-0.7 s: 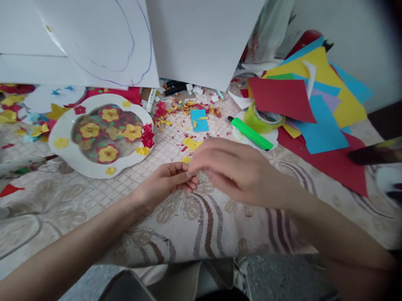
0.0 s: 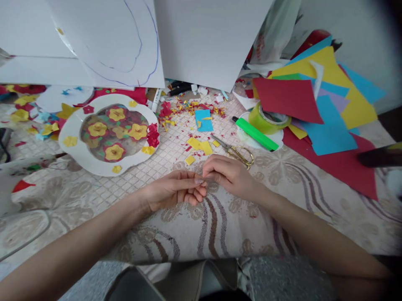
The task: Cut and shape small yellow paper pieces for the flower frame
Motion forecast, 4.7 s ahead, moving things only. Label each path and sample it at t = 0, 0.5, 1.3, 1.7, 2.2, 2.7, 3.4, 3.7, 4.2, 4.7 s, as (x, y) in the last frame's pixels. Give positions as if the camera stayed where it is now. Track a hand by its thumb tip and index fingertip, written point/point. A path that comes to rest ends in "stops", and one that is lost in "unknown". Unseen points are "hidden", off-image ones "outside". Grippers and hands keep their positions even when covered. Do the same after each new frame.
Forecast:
small yellow paper piece: (203, 178) (204, 178) hidden hidden hidden hidden hidden (198, 167) (200, 169) hidden
left hand: (204, 182)/(206, 187) (205, 179)/(203, 181) (201, 174)/(200, 175) (202, 174)/(201, 178) (200, 173)/(200, 174) stops
right hand: (206, 174)/(207, 181) (205, 171)/(209, 178) (206, 175)/(201, 177) (206, 175)/(201, 180) (204, 170)/(203, 175) (203, 169)/(203, 171) (201, 168)/(203, 169) (203, 164)/(201, 167) (202, 166)/(203, 168) (203, 169)/(203, 170)

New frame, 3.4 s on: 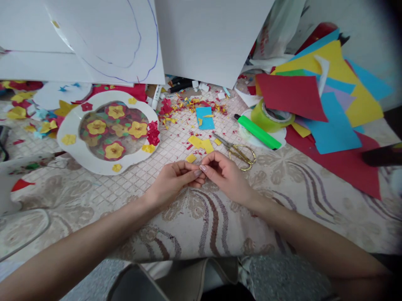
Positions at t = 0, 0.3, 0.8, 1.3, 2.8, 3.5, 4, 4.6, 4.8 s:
right hand: (203, 167)/(205, 168) (205, 163)/(202, 166) (204, 165)/(205, 167) (204, 168)/(205, 169) (201, 169)/(202, 171) (204, 168)/(207, 174) (205, 168)/(208, 177) (205, 172)/(208, 180) (210, 167)/(213, 175)

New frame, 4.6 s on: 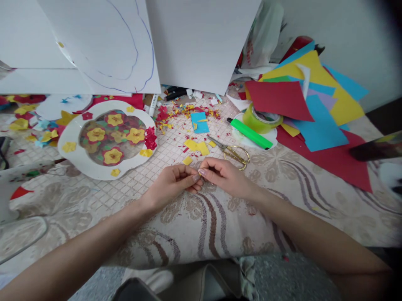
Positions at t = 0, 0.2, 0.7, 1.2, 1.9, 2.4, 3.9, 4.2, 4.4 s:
gold-handled scissors: (227, 150) (227, 150) (228, 149) (224, 154) (208, 176) stops
left hand: (202, 177)/(199, 179) (202, 176)/(198, 179) (194, 165)/(192, 169) (192, 162)/(190, 165) (188, 159)/(188, 164) (188, 159)/(187, 164) (188, 161)/(188, 165) stops
right hand: (200, 172)/(204, 180) (204, 167)/(208, 175) (233, 153)/(239, 153) (218, 171)/(216, 163) (199, 190)/(216, 188) (202, 186)/(215, 190) (206, 184)/(219, 189) stops

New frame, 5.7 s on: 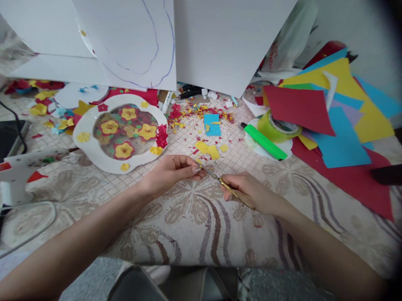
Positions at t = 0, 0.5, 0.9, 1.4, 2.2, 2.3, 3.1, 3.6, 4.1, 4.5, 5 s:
small yellow paper piece: (200, 167) (201, 168) (201, 169) (202, 170) (205, 172) (205, 172) (199, 161) (194, 157) (194, 158) (194, 158) hidden
gold-handled scissors: (223, 182) (225, 183) (228, 183) (228, 183) (222, 169) (220, 173) (233, 169) (227, 183) (225, 183) stops
left hand: (200, 170)/(200, 173) (201, 171)/(202, 173) (203, 172)/(202, 174) (202, 173)/(202, 175) (207, 177)/(206, 178) (207, 176)/(206, 178) (200, 165)/(197, 165) (195, 158)/(193, 159) (194, 159)/(192, 158) (195, 159)/(193, 160) (195, 157)/(192, 163)
right hand: (218, 193)/(232, 197) (226, 194)/(234, 197) (231, 194)/(241, 195) (228, 195)/(237, 198) (214, 182)/(207, 173) (213, 183)/(207, 178) (232, 182)/(225, 184) (229, 189)/(237, 199) (222, 188)/(234, 197) (221, 190)/(234, 198) (220, 192)/(236, 198)

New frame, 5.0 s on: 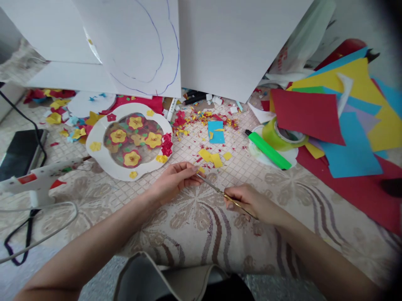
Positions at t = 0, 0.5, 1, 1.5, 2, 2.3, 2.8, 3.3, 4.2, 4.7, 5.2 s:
left hand: (199, 169)/(195, 174) (200, 170)/(195, 175) (200, 173)/(196, 178) (201, 174)/(197, 179) (196, 165)/(192, 171) (194, 164)/(190, 167) (196, 171)/(195, 170) (196, 170)/(198, 169) (197, 169)/(198, 170) (197, 167)/(197, 169) (199, 168)/(195, 172)

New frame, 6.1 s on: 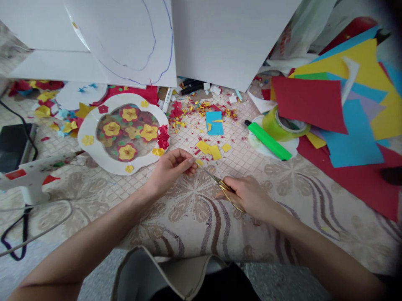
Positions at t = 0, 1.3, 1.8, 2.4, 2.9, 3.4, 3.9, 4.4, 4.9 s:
right hand: (214, 189)/(232, 196) (215, 195)/(231, 202) (216, 194)/(231, 202) (215, 195)/(227, 202) (215, 191)/(231, 199) (220, 199)/(236, 202) (219, 197)/(236, 202) (220, 199)/(237, 203) (217, 196)/(232, 203)

